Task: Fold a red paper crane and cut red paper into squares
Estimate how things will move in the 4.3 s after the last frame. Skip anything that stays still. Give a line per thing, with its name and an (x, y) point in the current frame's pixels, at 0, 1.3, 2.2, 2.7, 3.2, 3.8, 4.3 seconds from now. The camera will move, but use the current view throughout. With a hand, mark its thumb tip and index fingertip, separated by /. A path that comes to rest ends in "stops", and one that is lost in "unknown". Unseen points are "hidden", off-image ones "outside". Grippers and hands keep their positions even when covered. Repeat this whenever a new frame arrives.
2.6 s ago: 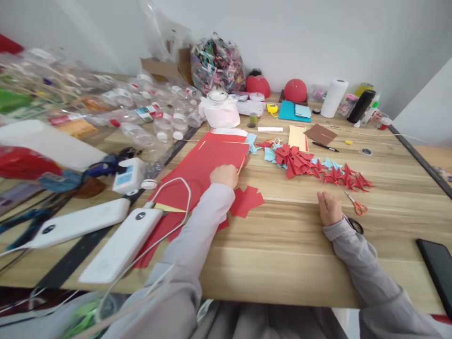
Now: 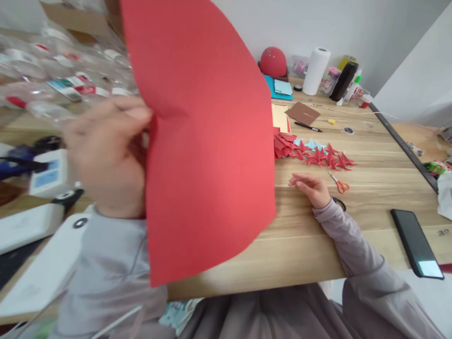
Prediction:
red paper sheet: hidden (250, 198) (274, 214) (279, 222) (273, 251) (285, 210) (284, 184)
right hand: (296, 184)/(293, 175) (297, 198)/(296, 163) (303, 195)/(296, 170) (306, 196)/(294, 180) (310, 210)/(299, 200) (325, 209)/(318, 204) (318, 193)/(316, 190)

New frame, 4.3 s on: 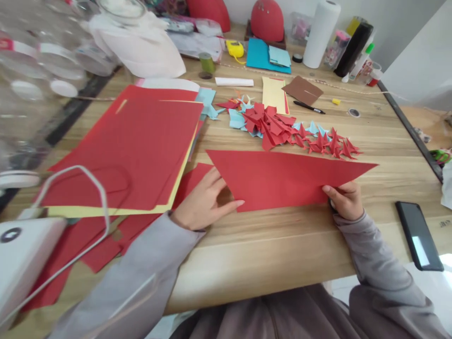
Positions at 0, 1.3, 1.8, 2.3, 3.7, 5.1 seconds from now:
red paper sheet: (284, 179) (278, 186) (275, 184) (277, 190) (271, 189) (270, 186)
left hand: (243, 201)/(244, 177) (251, 198)/(255, 201) (249, 192)/(242, 168) (273, 212)/(271, 183) (269, 206)/(267, 184) (272, 203)/(267, 183)
right hand: (323, 189)/(321, 185) (311, 191)/(307, 192) (307, 189)/(315, 182) (304, 188)/(314, 182) (305, 187)/(305, 185) (307, 183)/(305, 180)

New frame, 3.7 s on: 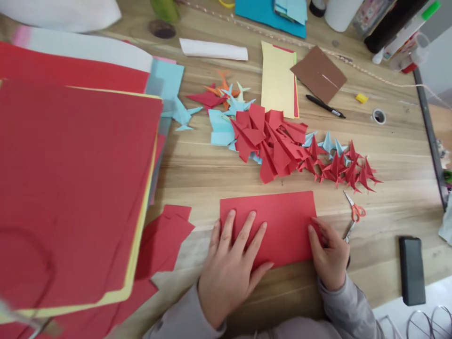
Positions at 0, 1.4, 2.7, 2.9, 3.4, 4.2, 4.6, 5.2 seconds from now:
red paper sheet: (270, 229) (270, 228) (272, 218) (273, 219) (273, 219) (274, 219) (274, 218) (273, 222)
left hand: (268, 257)/(266, 225) (271, 256)/(266, 224) (284, 228)/(266, 215) (282, 229)/(268, 212) (286, 236)/(280, 208) (284, 240)/(282, 206) (285, 240)/(281, 205) (274, 247)/(265, 207)
right hand: (311, 228)/(310, 221) (315, 227)/(312, 217) (288, 225)/(299, 205) (290, 224)/(300, 206) (291, 223)/(300, 206) (274, 225)/(287, 196) (278, 228)/(284, 199) (285, 230)/(294, 200)

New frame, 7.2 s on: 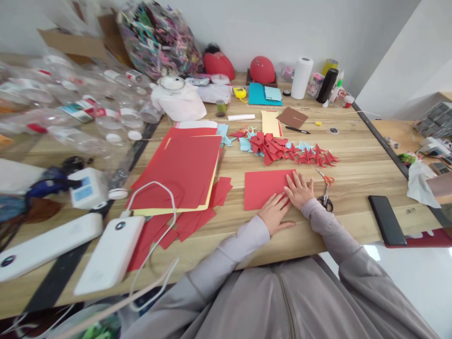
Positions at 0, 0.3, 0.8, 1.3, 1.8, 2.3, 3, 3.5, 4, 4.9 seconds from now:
left hand: (296, 225)/(293, 202) (294, 225)/(293, 203) (300, 221)/(300, 201) (308, 223)/(303, 203) (292, 220)/(292, 204) (253, 224)/(254, 213) (260, 208)/(264, 205) (272, 205)/(272, 203) (268, 210)/(270, 208) (276, 211)/(278, 209)

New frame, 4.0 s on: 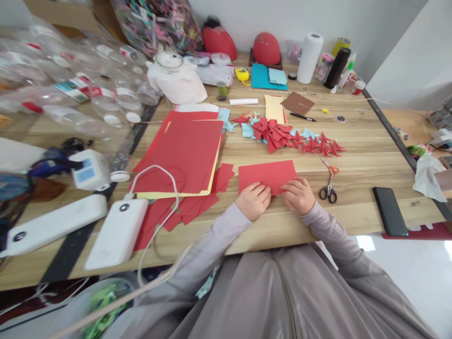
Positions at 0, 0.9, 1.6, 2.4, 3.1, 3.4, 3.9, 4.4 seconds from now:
red paper sheet: (268, 177) (269, 182) (288, 173) (286, 195) (283, 195) (286, 204) (285, 208) (284, 209)
left hand: (270, 198)/(272, 196) (278, 199)/(280, 197) (234, 184)/(240, 179) (281, 181)/(279, 180) (276, 176)/(277, 177) (280, 181)/(281, 182) stops
right hand: (284, 193)/(284, 198) (286, 196)/(280, 200) (314, 185)/(310, 185) (305, 178)/(305, 182) (305, 179)/(304, 181) (306, 179)/(309, 180) (308, 181)/(311, 184) (307, 181)/(309, 185)

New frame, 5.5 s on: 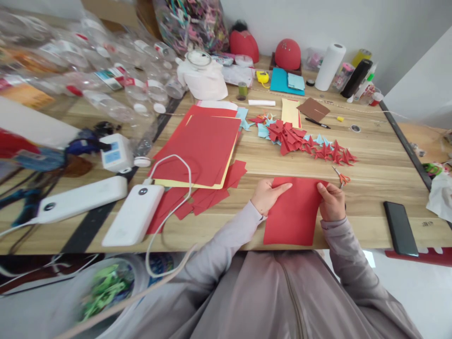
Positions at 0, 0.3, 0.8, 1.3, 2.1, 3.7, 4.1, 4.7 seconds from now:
red paper sheet: (292, 210) (293, 209) (293, 209) (293, 209) (291, 211) (282, 199) (282, 195) (297, 210)
left hand: (294, 184)/(291, 184) (294, 184)/(292, 182) (295, 183)/(294, 183) (294, 182)/(292, 182) (288, 183)/(285, 184) (272, 171)/(267, 171) (268, 167)/(263, 168) (296, 191)/(299, 190)
right hand: (318, 184)/(318, 185) (317, 184)/(318, 183) (315, 184)/(317, 182) (304, 187)/(309, 181) (319, 177)/(318, 182) (299, 192)/(301, 199) unknown

